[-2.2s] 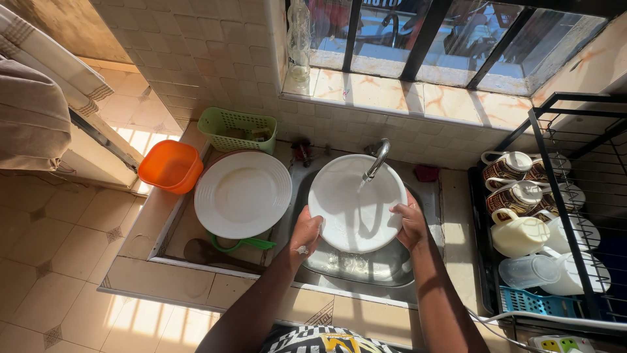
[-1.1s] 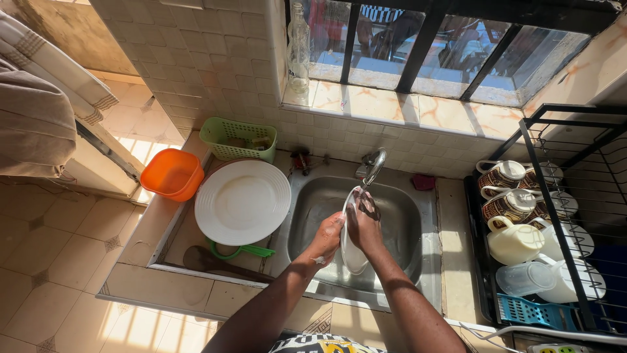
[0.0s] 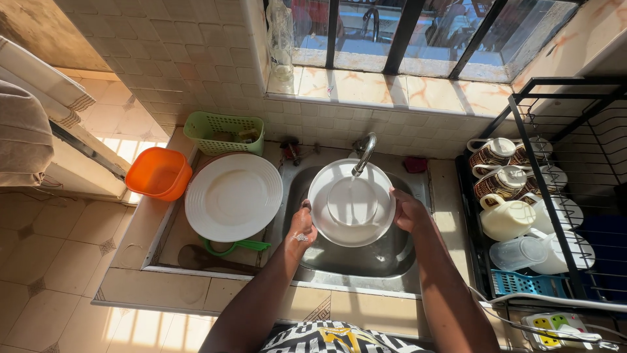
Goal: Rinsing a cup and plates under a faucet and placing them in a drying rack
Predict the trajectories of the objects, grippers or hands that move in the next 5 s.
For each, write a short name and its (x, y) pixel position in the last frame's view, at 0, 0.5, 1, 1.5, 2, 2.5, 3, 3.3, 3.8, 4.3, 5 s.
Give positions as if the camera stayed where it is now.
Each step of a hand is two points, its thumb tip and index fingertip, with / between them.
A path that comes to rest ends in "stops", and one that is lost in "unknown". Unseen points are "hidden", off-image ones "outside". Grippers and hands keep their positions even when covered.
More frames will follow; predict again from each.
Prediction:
smooth white deep plate: (352, 202) (362, 204) (366, 210) (352, 207) (348, 203) (346, 209) (462, 152) (626, 106) outside outside outside
left hand: (311, 202)/(309, 197) (321, 202)/(328, 202) (323, 209)/(330, 208) (310, 201)/(317, 196) (313, 205)/(310, 197) (316, 208)/(317, 221) (311, 228)/(317, 232) (301, 226)/(309, 228) (279, 227)/(287, 226) (271, 227)/(279, 223) (249, 227)/(266, 228)
right hand: (392, 188)/(387, 189) (403, 189)/(397, 189) (405, 191)/(397, 193) (391, 199)/(389, 200) (389, 187)/(387, 185) (378, 198)/(373, 185) (525, 147)/(525, 137) outside outside outside outside

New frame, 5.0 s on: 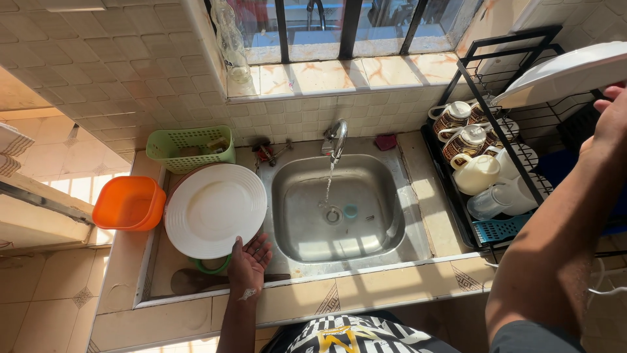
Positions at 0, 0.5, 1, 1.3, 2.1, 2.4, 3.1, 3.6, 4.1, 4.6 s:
white plate with ridged rim: (216, 211) (214, 210) (215, 206) (228, 197) (341, 203) (355, 199) (352, 181) (341, 186) (342, 198) (346, 193)
left hand: (238, 238)/(256, 235) (239, 240)/(256, 235) (239, 238)/(256, 234) (257, 238)/(272, 239) (328, 244)/(336, 257) (322, 239)/(330, 245) (320, 238)/(320, 225) (312, 237)/(317, 231) (306, 238)/(309, 233) (307, 236)/(310, 228)
right hand: (626, 84)/(626, 80) (389, 162)/(388, 151) (253, 204)/(265, 203) (280, 210)/(278, 198) (375, 212)/(370, 199) (388, 212)/(384, 198) (384, 200)/(384, 190) (376, 203)/(372, 195) (372, 204)/(371, 197) (384, 207)/(382, 200)

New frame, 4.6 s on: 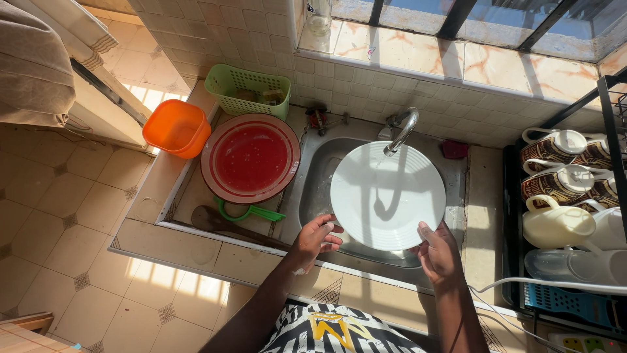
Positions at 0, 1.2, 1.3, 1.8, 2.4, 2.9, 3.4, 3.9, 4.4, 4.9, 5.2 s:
white plate with ridged rim: (387, 195) (401, 175) (406, 183) (389, 198) (390, 188) (397, 194) (372, 192) (366, 194) (358, 188) (360, 184) (374, 179)
left hand: (329, 225)/(335, 217) (352, 203)/(359, 200) (368, 203)/(374, 196) (378, 185)/(382, 175) (340, 185)/(347, 184) (342, 188)/(347, 186) (327, 185)/(332, 188) (327, 180)/(335, 188) (321, 181)/(328, 189) (308, 180)/(314, 178) (327, 180)/(326, 178)
right hand: (423, 225)/(424, 216) (421, 206)/(436, 195) (430, 215)/(441, 207) (419, 241)/(415, 212) (366, 232)/(364, 216) (353, 200)/(350, 182) (369, 157)/(387, 145) (371, 160)/(384, 153) (393, 158)/(395, 173) (405, 176)/(404, 179) (422, 169)/(416, 169)

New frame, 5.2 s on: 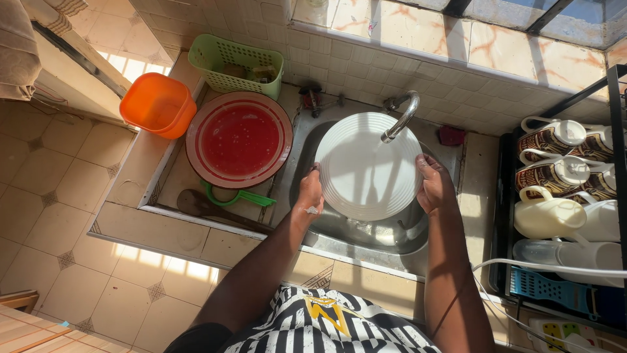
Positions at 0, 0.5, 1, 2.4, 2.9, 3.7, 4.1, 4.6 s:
white plate with ridged rim: (369, 166) (391, 178) (364, 190) (375, 172) (384, 184) (437, 199) (505, 144) outside
left hand: (321, 165)/(320, 163) (331, 168)/(339, 173) (311, 158)/(339, 152) (325, 168)/(330, 163) (333, 174)/(340, 173) (390, 203)/(408, 188) (422, 164)/(425, 145) outside
right hand: (420, 156)/(414, 156) (448, 161)/(441, 164) (409, 176)/(401, 174) (425, 148)/(422, 142) (415, 177)/(404, 173) (477, 183)/(472, 184) (507, 187)/(517, 185) (392, 195)/(391, 192)

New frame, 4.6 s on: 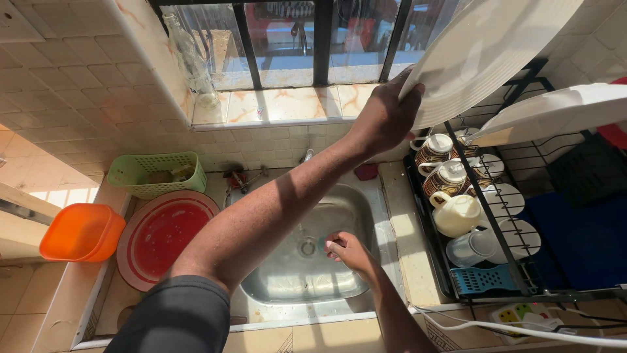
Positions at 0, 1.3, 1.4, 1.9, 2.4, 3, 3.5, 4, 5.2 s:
white plate with ridged rim: (490, 49) (577, 81) (577, 86) (553, 96) hidden hidden hidden hidden hidden
red plate with pink rim: (165, 240) (165, 240) (165, 240) (165, 240) (165, 240) (178, 245) (180, 243) (178, 251) (291, 262)
left hand: (418, 90)/(422, 73) (485, 103)/(502, 90) (486, 108)/(501, 94) (437, 141)/(449, 119) (241, 252)/(244, 243) (126, 280)/(119, 270) (134, 274)/(120, 271) (126, 282)/(124, 279) (236, 279)/(237, 281)
right hand: (328, 244)/(327, 241) (324, 259)/(326, 257) (324, 259)/(325, 257) (328, 262)/(326, 257) (317, 274)/(313, 268) (223, 240)/(229, 226) (221, 240)/(232, 230) (234, 247)/(237, 241) (339, 269)/(339, 250)

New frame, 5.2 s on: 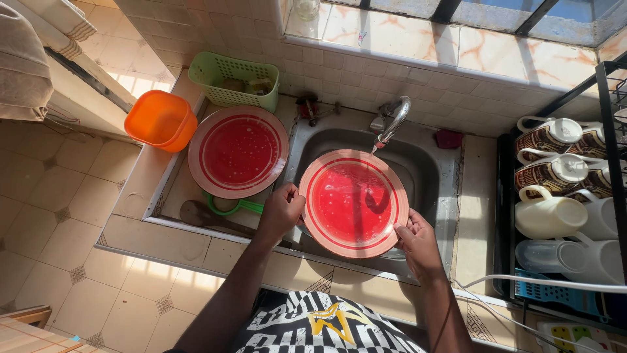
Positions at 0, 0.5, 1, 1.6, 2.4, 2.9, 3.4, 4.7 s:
red plate with pink rim: (353, 203) (336, 183) (362, 178) (379, 192) (359, 181) (362, 175) (368, 181) (370, 180)
left hand: (299, 202)/(299, 204) (283, 191)/(284, 191) (303, 187)/(304, 187) (319, 195)/(324, 201) (314, 182)/(323, 178) (332, 189)/(320, 181) (330, 175)/(339, 180) (326, 163)/(343, 171)
right hand: (396, 224)/(399, 206) (381, 203)/(387, 181) (404, 201)/(413, 177) (424, 207)/(431, 185) (404, 204)/(407, 189) (409, 198)/(415, 181) (416, 199)/(420, 186) (339, 158)/(363, 134)

